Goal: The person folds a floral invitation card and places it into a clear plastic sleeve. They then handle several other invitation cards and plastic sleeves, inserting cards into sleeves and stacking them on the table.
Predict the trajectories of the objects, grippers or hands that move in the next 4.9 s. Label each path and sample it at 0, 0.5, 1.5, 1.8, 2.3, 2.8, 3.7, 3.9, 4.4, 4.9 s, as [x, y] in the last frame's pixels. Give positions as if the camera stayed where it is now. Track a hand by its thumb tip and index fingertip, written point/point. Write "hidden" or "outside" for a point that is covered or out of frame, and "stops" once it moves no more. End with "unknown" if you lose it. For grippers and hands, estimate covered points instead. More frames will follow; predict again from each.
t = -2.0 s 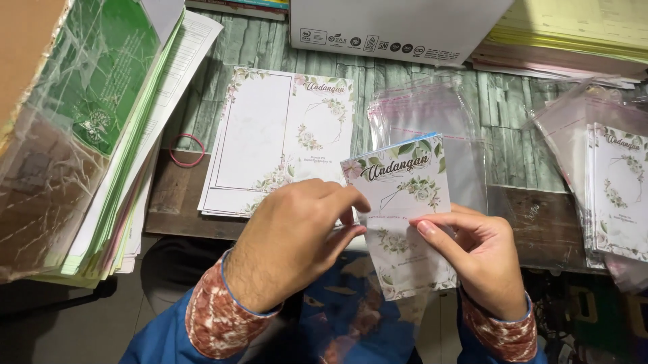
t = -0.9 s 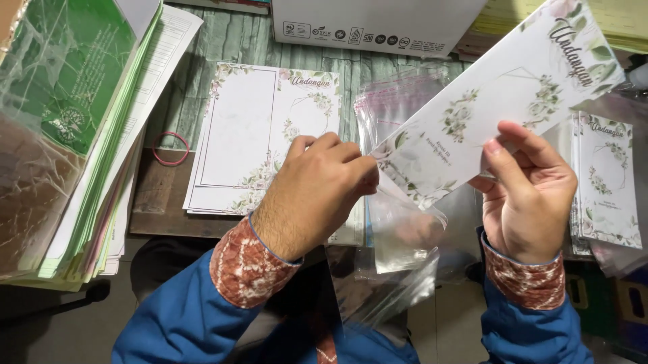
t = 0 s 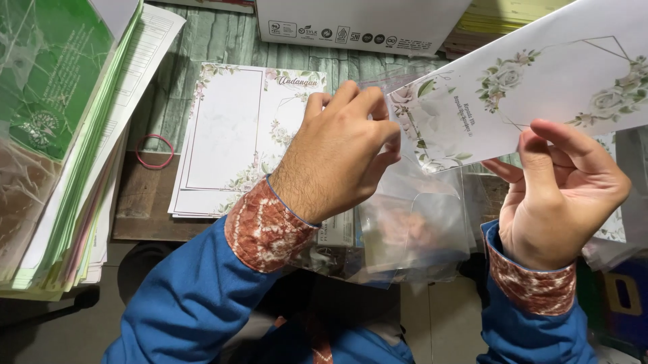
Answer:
folded floral invitation card: [537, 86] [547, 108] [574, 95] [593, 99] [598, 103] [576, 107] [420, 131] [398, 149] [390, 151] [430, 148]
single clear plastic sleeve: [413, 187] [415, 187] [412, 181] [426, 183] [425, 179] [426, 183] [411, 190] [401, 191] [403, 182] [438, 146]
left hand: [395, 156]/[390, 155] [408, 154]/[396, 157] [385, 148]/[393, 153] [395, 151]/[399, 161] [421, 152]/[414, 153] [431, 150]/[432, 144] [399, 105]/[396, 111] [383, 112]/[384, 114] [366, 108]/[362, 111] [429, 50]/[420, 52]
right hand: [524, 133]/[534, 127] [533, 142]/outside [565, 137]/outside [561, 146]/[600, 164] [564, 153]/[617, 182] [544, 154]/[585, 147] [468, 170]/[464, 168] [471, 151]/[470, 140] [456, 146]/[456, 148] [552, 109]/[552, 114]

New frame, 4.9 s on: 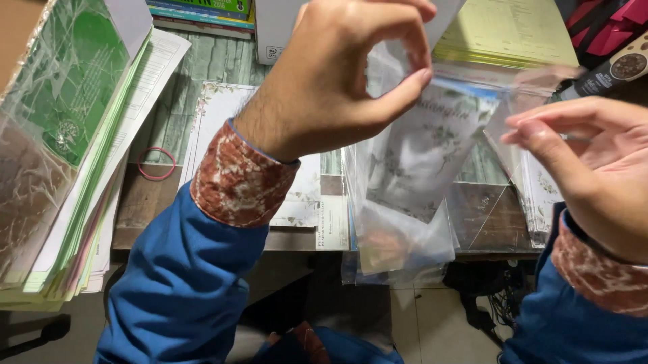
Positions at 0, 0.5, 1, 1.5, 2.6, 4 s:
folded floral invitation card: [427, 150] [464, 138] [391, 197] [409, 197] [531, 189] [540, 186]
single clear plastic sleeve: [430, 152] [498, 135] [406, 190] [426, 185] [542, 185] [554, 181]
stack of sleeved floral invitations: [542, 192] [542, 192] [542, 192] [542, 192] [542, 192] [557, 186]
left hand: [424, 73]/[417, 74] [439, 179]/[414, 109] [388, 220]/[371, 193] [401, 219]/[389, 197] [537, 185]/[522, 170] [564, 208]/[520, 193]
right hand: [518, 121]/[518, 126] [630, 70]/[602, 85] [479, 164]/[461, 150] [488, 185]/[480, 177] [596, 175]/[598, 168] [588, 228]/[570, 222]

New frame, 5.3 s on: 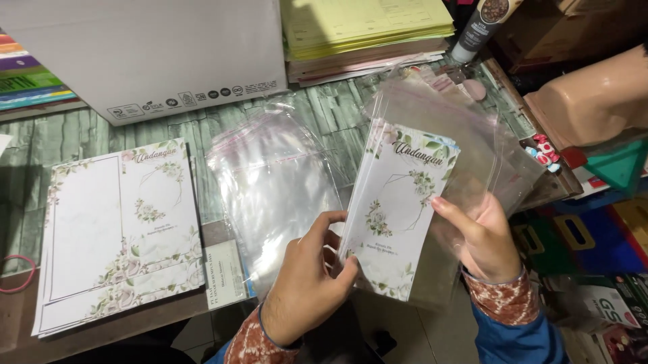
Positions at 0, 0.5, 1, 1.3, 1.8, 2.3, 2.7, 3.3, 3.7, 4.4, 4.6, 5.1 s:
folded floral invitation card: [400, 210] [374, 179] [270, 232] [94, 259] [104, 264] stops
single clear plastic sleeve: [425, 197] [409, 154] [296, 205] [118, 230] [129, 236] [124, 245] stops
stack of sleeved floral invitations: [403, 210] [380, 179] [272, 229] [99, 257] [107, 260] stops
stack of wide clear plastic sleeves: [278, 197] [278, 197] [278, 197] [278, 197] [278, 197] [278, 197] [282, 207] [285, 210] [291, 210] [299, 219] [298, 222] [291, 227]
stack of narrow clear plastic sleeves: [506, 162] [506, 162] [506, 162] [506, 162] [506, 162] [506, 162] [506, 162] [506, 162] [506, 162] [506, 162] [506, 162] [442, 147]
left hand: [354, 259]/[353, 221] [332, 211]/[328, 199] [241, 254]/[241, 236] [72, 287]/[63, 282] [82, 288]/[44, 281] [249, 350]/[236, 319] [272, 310]/[278, 301] [260, 267]/[246, 245] [267, 242]/[249, 224] [267, 251]/[233, 224] [265, 250]/[228, 220] [268, 232]/[237, 227]
right hand: [435, 202]/[438, 175] [390, 178]/[399, 194] [348, 212]/[339, 178] [302, 234]/[285, 202] [229, 284]/[225, 261] [374, 228]/[374, 215] [351, 219]/[352, 204] [338, 202]/[336, 183] [347, 193]/[345, 175] [378, 184]/[371, 168] [468, 168]/[472, 154] [482, 115]/[496, 109]

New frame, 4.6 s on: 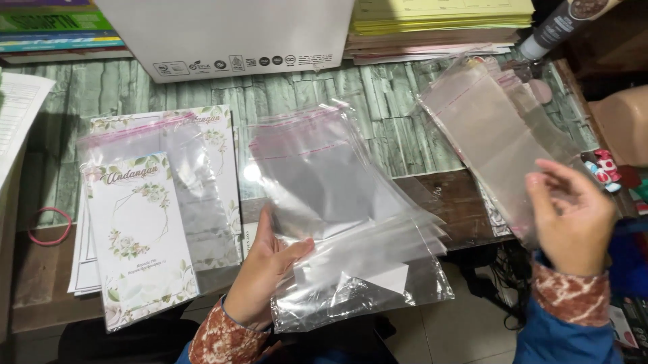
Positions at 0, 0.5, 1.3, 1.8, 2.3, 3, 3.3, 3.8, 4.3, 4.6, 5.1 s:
stack of wide clear plastic sleeves: [339, 212] [336, 215] [334, 198] [339, 185] [381, 194] [326, 198] [329, 183] [326, 190] [316, 183] [316, 179] [322, 181]
stack of narrow clear plastic sleeves: [494, 147] [497, 150] [482, 156] [453, 155] [383, 172] [341, 192] hidden hidden hidden hidden hidden
left hand: [311, 239]/[269, 201] [316, 222]/[278, 209] [316, 215]/[265, 191] [307, 226]/[265, 185] [346, 212]/[316, 159] [301, 200]/[254, 151] [402, 327]/[373, 223] [346, 323]/[360, 233] [319, 273]/[322, 218] [299, 271]/[318, 230] [325, 290]/[342, 229]
right hand: [532, 181]/[538, 167] [549, 124]/[561, 119] [514, 152]/[539, 129] [469, 164]/[491, 134] [432, 168]/[419, 157] [422, 175]/[413, 168] [432, 230]/[419, 196] [409, 241]/[425, 191] [433, 246]/[440, 212] [407, 250]/[417, 250] [384, 246]/[391, 251]

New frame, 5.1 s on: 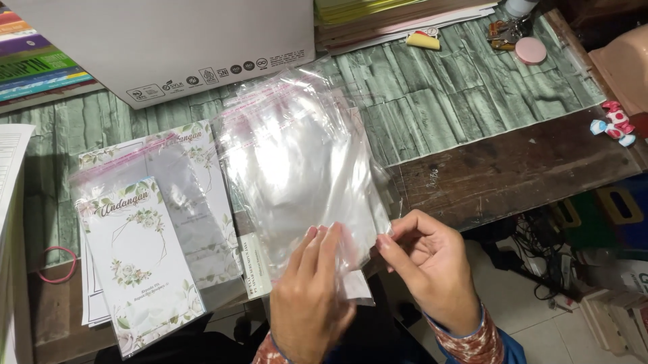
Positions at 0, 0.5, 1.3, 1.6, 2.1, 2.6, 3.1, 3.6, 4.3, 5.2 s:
stack of wide clear plastic sleeves: [304, 182] [296, 176] [294, 178] [294, 181] [295, 181] [294, 186] [281, 205] [233, 216] [214, 230] [214, 230]
plastic bag of assorted invitation cards: [361, 230] [361, 230] [361, 230] [361, 230] [361, 230] [361, 230] [361, 230] [361, 230] [321, 192] [313, 194]
left hand: [327, 290]/[334, 227] [300, 249]/[303, 226] [301, 252]/[304, 233] [301, 248]/[304, 224] [301, 249]/[302, 221] [329, 186]/[332, 194] [381, 150]/[353, 151] [228, 177]/[220, 182] [197, 187]/[192, 186] [236, 188]/[221, 188]
right hand: [379, 240]/[387, 244] [391, 194]/[391, 167] [391, 192]/[388, 168] [399, 186]/[386, 161] [391, 187]/[379, 165] [380, 183]/[351, 165] [332, 243]/[332, 206] [425, 187]/[416, 154] [383, 201]/[386, 179] [362, 248]/[382, 204]

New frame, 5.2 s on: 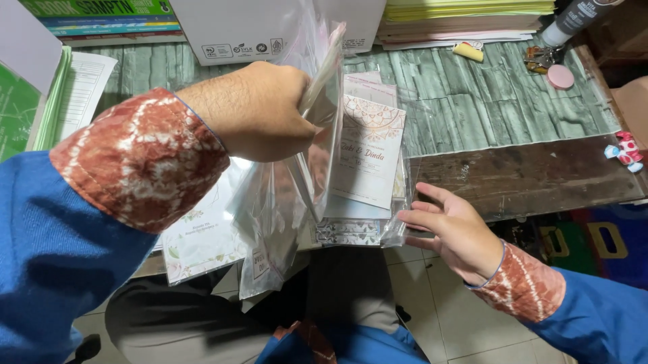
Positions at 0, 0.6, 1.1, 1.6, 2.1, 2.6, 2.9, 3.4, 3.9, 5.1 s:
stack of wide clear plastic sleeves: [294, 167] [288, 164] [285, 165] [285, 160] [286, 165] [284, 162] [290, 161] [285, 163] [270, 163] [272, 169]
plastic bag of assorted invitation cards: [364, 162] [363, 162] [362, 160] [363, 158] [355, 148] [355, 143] [359, 139] [362, 141] [352, 141] [342, 139]
left hand: [326, 130]/[303, 132] [291, 127]/[299, 128] [306, 129]/[297, 131] [304, 132]/[286, 128] [299, 129]/[284, 127] [289, 131]/[286, 124] [288, 132]/[285, 130] [286, 135]/[273, 136] [280, 138]/[268, 136] [298, 135]/[276, 146]
right hand: [402, 216]/[416, 185] [400, 216]/[422, 188] [409, 212]/[431, 177] [369, 177]/[374, 166] [363, 172]/[367, 163] [363, 167]/[369, 165] [368, 160]/[371, 162] [371, 157]/[372, 159] [374, 154]/[376, 158] [357, 159]/[371, 139]

